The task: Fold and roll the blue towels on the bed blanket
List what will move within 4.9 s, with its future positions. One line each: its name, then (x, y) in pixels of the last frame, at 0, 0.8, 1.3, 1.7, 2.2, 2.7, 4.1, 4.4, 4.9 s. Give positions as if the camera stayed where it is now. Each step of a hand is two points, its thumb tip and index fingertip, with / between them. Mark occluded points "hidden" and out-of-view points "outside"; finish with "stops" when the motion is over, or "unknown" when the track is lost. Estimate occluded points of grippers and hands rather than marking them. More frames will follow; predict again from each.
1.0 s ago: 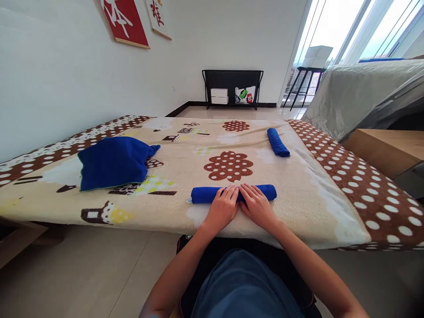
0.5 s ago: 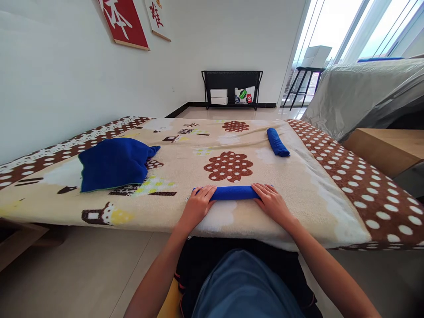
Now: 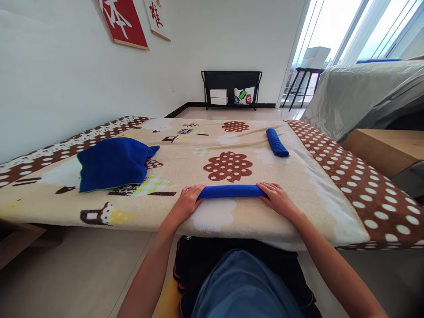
rolled blue towel: (233, 191) (238, 187) (256, 165) (257, 168) (270, 163) (285, 159) (297, 139) (278, 114) (264, 138)
left hand: (204, 199)/(208, 186) (207, 200)/(208, 187) (247, 213)/(243, 200) (251, 211)/(247, 207) (252, 213)/(251, 201) (252, 213)/(251, 202) (249, 214)/(251, 201) stops
right hand: (261, 195)/(255, 185) (268, 182)/(261, 170) (250, 138)/(248, 128) (248, 139)/(246, 132) (267, 132)/(269, 123) (284, 123)/(286, 116) (302, 86)/(302, 96) (288, 88)/(288, 86) (271, 151)/(267, 150)

